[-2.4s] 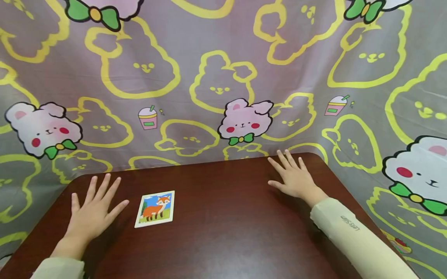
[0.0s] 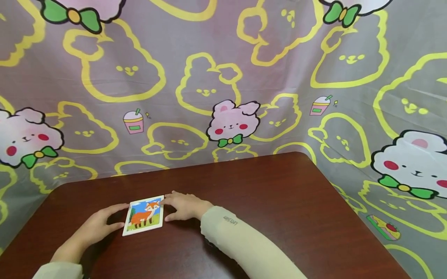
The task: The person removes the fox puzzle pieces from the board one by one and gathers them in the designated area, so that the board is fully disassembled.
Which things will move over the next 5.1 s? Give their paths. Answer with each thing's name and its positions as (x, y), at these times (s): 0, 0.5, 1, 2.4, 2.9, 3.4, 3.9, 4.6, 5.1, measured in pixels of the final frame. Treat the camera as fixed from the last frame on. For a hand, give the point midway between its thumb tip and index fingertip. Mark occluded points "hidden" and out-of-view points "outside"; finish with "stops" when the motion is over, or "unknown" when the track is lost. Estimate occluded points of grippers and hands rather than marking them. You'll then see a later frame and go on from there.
wooden fox puzzle board: (144, 215) (146, 215) (155, 212) (191, 207) (201, 209) (212, 214) (218, 217) stops
puzzle piece with sky and treetop: (136, 207) (137, 208) (145, 205) (180, 200) (190, 203) (201, 207) (206, 209) stops
puzzle piece with sky and fox ear: (146, 205) (147, 205) (155, 203) (189, 198) (199, 200) (210, 204) (216, 207) (217, 209) hidden
puzzle piece with fox face: (156, 204) (156, 204) (165, 201) (198, 196) (208, 198) (219, 202) (225, 206) (225, 207) hidden
left hand: (127, 216) (129, 217) (139, 215) (173, 210) (183, 213) (195, 217) (200, 218) (200, 213) (202, 216)
right hand: (160, 213) (160, 216) (169, 212) (204, 208) (215, 211) (226, 216) (232, 220) (220, 210) (208, 209)

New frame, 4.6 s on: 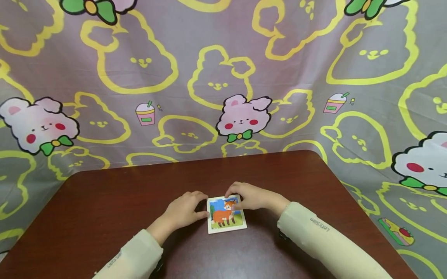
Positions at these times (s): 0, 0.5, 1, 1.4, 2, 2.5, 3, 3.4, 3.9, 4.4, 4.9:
right hand: (228, 205) (216, 204) (215, 206) stops

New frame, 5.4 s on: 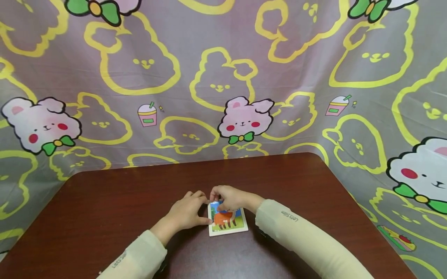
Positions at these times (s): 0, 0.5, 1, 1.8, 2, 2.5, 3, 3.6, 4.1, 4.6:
puzzle piece with sky and treetop: (215, 206) (216, 205) (216, 205) (216, 204) (218, 204) (219, 203) (226, 200) (245, 193) (251, 192) (251, 192)
right hand: (214, 207) (214, 205) (214, 206) (215, 203) (217, 203) (218, 202) (225, 198) (243, 192) (249, 190) (251, 191)

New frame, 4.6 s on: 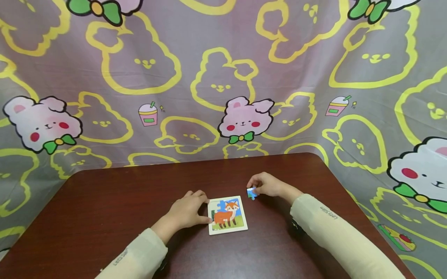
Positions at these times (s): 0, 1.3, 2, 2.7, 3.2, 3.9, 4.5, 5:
right hand: (251, 191) (223, 204) (223, 206) (223, 207) (223, 206) (222, 203) (223, 199) (229, 197)

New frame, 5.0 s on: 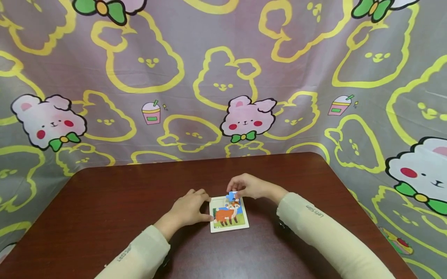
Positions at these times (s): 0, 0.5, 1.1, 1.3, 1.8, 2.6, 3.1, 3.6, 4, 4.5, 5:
puzzle piece with sky and fox ear: (233, 196) (239, 195) (253, 190) (256, 189) (265, 188) (266, 189) (267, 190) hidden hidden hidden hidden
right hand: (231, 195) (237, 193) (250, 189) (254, 188) (263, 186) (266, 188) (266, 187) (248, 191) (236, 200) (233, 204) (234, 205)

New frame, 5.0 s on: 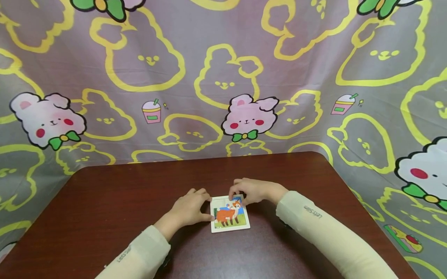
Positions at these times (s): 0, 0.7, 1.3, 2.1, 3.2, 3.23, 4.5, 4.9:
puzzle piece with fox face: (237, 201) (237, 200) (236, 199) (235, 200) (245, 196) (245, 196) (276, 188) (282, 187)
right hand: (235, 205) (235, 204) (233, 200) (232, 199) (242, 195) (243, 194) (274, 184) (280, 184)

